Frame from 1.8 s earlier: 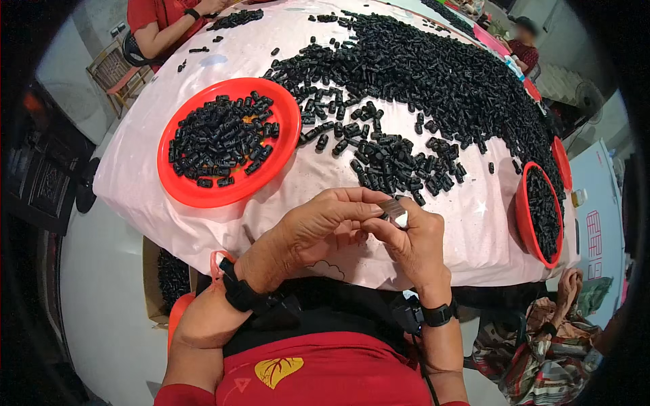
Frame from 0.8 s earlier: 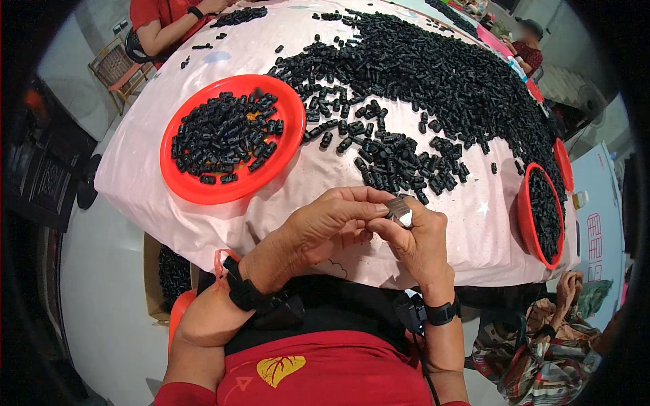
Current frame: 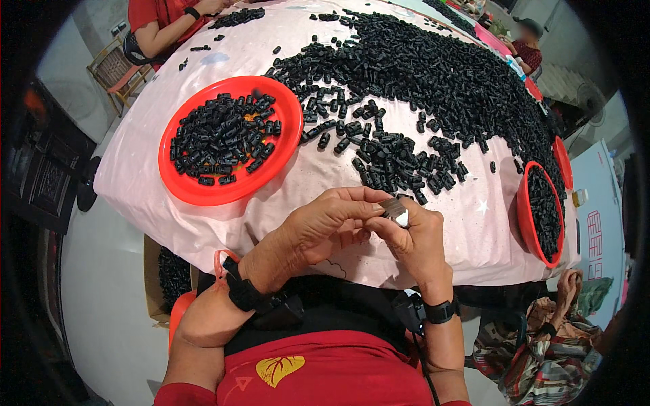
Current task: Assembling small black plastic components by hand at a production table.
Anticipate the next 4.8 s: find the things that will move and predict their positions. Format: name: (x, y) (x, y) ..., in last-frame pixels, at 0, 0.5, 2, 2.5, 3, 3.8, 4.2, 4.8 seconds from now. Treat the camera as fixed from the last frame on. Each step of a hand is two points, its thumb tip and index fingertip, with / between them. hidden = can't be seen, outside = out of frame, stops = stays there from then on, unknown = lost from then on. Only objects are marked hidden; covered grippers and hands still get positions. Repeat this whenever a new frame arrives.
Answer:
metal blade with white wrapped handle: (397, 213) (392, 214) (400, 209) (399, 209) (398, 209) (393, 213) (399, 210) (414, 210)
right hand: (367, 223)/(386, 218) (365, 223)/(382, 221) (368, 216)/(383, 211) (369, 219)/(386, 215) (367, 219)/(384, 214) (367, 221)/(382, 218) (368, 219)/(385, 218) (385, 208)/(392, 199)

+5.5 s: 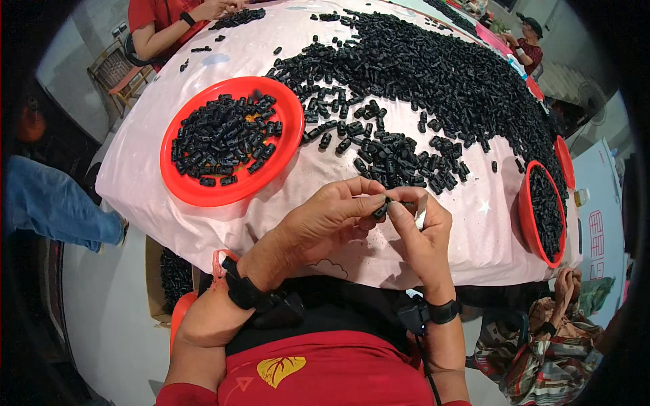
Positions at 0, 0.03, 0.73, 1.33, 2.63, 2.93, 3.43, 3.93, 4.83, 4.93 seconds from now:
metal blade with white wrapped handle: (421, 212) (422, 212) (418, 207) (403, 209) (402, 211) (400, 213) (426, 208) (433, 204) (409, 211) (405, 211)
small black plastic component: (384, 208) (384, 208) (387, 194) (389, 207) (388, 211) (387, 206) (383, 209) (388, 210) stops
left hand: (378, 194)/(384, 193) (379, 194)/(384, 194) (381, 192)/(391, 189) (381, 203)/(396, 198) (382, 203)/(396, 198) (383, 202)/(397, 196) (384, 198)/(395, 190) (384, 200)/(394, 190) (381, 201)/(394, 194) (381, 202)/(393, 197)
right hand: (394, 201)/(389, 196) (394, 201)/(388, 197) (391, 205)/(393, 206) (372, 220)/(388, 214) (372, 220)/(378, 207) (373, 219)/(382, 212) (391, 204)/(392, 200) (401, 198)/(398, 205) (380, 216)/(385, 211) (374, 221)/(383, 214)

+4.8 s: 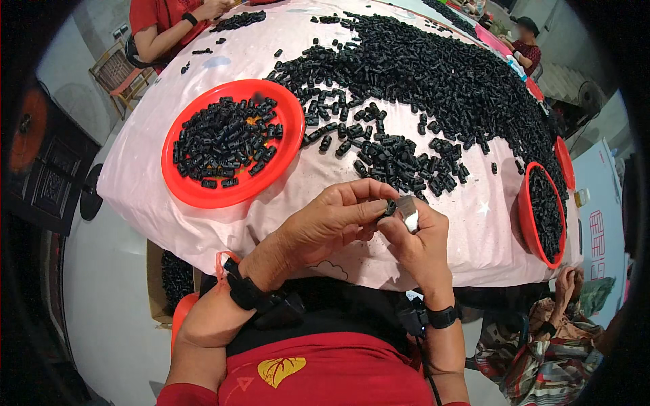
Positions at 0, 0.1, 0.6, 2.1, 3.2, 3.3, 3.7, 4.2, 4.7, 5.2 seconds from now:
metal blade with white wrapped handle: (408, 213) (404, 213) (401, 214) (451, 200) (425, 203) (424, 203) (433, 205) (431, 211) (435, 211) (437, 210)
small black plastic component: hidden hidden hidden (419, 195) (388, 190) (388, 191) (391, 198) (395, 201) (390, 200) (390, 210)
left hand: (380, 203)/(393, 196) (381, 204)/(393, 199) (380, 208)/(392, 202) (230, 105)/(255, 104) (375, 187)/(378, 182) (376, 188)/(379, 184) (381, 190)/(386, 187) (385, 200)/(387, 193) (383, 193)/(391, 192) (384, 199)/(392, 205)
right hand: (380, 218)/(385, 212) (373, 223)/(383, 216) (369, 225)/(380, 220) (427, 189)/(419, 196) (398, 198)/(400, 197) (397, 198)/(399, 197) (401, 201)/(399, 194) stops

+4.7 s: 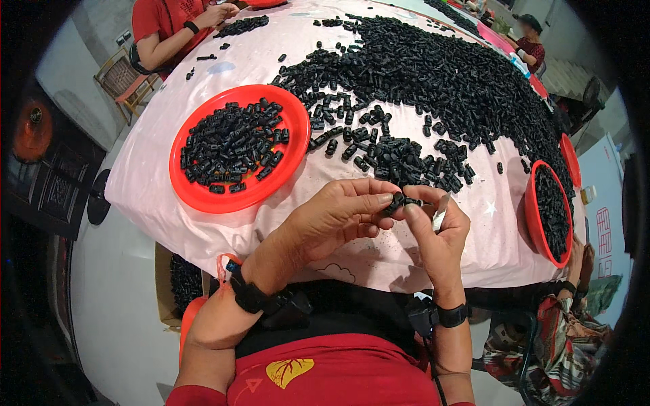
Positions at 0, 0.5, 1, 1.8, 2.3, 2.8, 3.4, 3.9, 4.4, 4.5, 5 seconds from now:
metal blade with white wrapped handle: (441, 213) (442, 212) (421, 215) (412, 214) (411, 214) (413, 215) (416, 212) (444, 228) (460, 218) (447, 217) (445, 221)
small black plastic component: (396, 203) (396, 213) (396, 208) (398, 214) (398, 214) (399, 215) (401, 206) (418, 201) (434, 196) (422, 197) (419, 201)
left hand: (389, 196)/(397, 194) (390, 202)/(398, 208) (388, 199)/(400, 202) (392, 203)/(406, 200) (393, 205)/(405, 202) (394, 206)/(407, 202) (393, 204)/(403, 197) (401, 192)/(412, 188) (492, 377)/(465, 380) outside outside
right hand: (407, 206)/(408, 194) (406, 207)/(406, 197) (393, 217)/(401, 216) (380, 223)/(401, 216) (381, 223)/(403, 217) (382, 224)/(402, 219) (384, 217)/(395, 213) (417, 206)/(416, 200) (427, 201)/(428, 198) (425, 203)/(428, 202) (413, 205)/(417, 206)

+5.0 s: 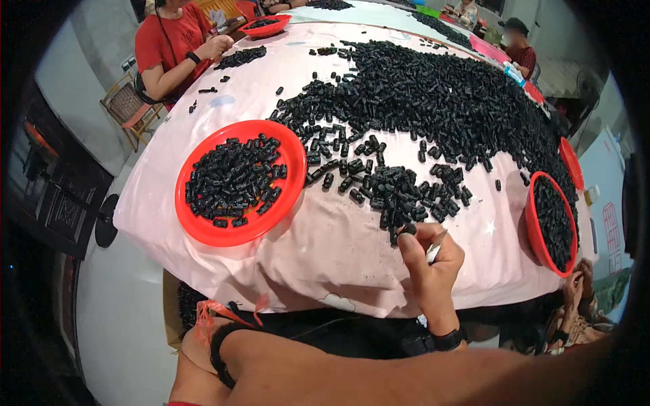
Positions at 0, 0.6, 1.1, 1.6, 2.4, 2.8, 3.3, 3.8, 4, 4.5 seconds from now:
metal blade with white wrapped handle: (435, 248) (421, 252) (426, 231) (417, 240) (431, 238) (429, 240) (416, 244) (403, 241) stops
small black plastic component: (408, 230) (393, 237) (392, 234) (390, 231) (394, 239) (393, 239) (384, 238) (387, 238) stops
left hand: outside outside (398, 289)/(424, 271) (384, 243)/(394, 221) (385, 247)/(392, 233) (386, 241)/(390, 234) (380, 227)/(390, 227) (380, 234)/(395, 229) stops
right hand: (402, 236)/(406, 235) (389, 242)/(394, 240) (392, 238)/(394, 240) (391, 236)/(391, 247) (404, 231)/(401, 233) (400, 231)/(397, 231) (393, 235)/(388, 244) (375, 249)/(381, 242) (374, 251)/(384, 240) (370, 255)/(383, 236)

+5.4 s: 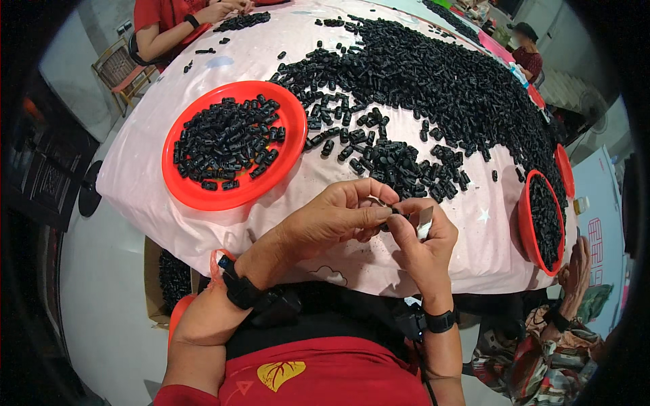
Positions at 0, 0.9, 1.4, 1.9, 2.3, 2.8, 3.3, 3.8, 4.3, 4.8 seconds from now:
metal blade with white wrapped handle: (425, 222) (439, 219) (439, 220) (411, 218) (408, 219) (407, 220) (406, 220) (406, 220) (424, 219) (426, 218)
right hand: (391, 215)/(398, 210) (412, 207)/(411, 208) (413, 209)/(411, 209) (380, 226)/(393, 222) (378, 225)/(395, 222) (378, 226)/(396, 223) (376, 227)/(393, 223) (377, 225)/(392, 223) (391, 214)/(400, 206) (399, 208)/(396, 204)

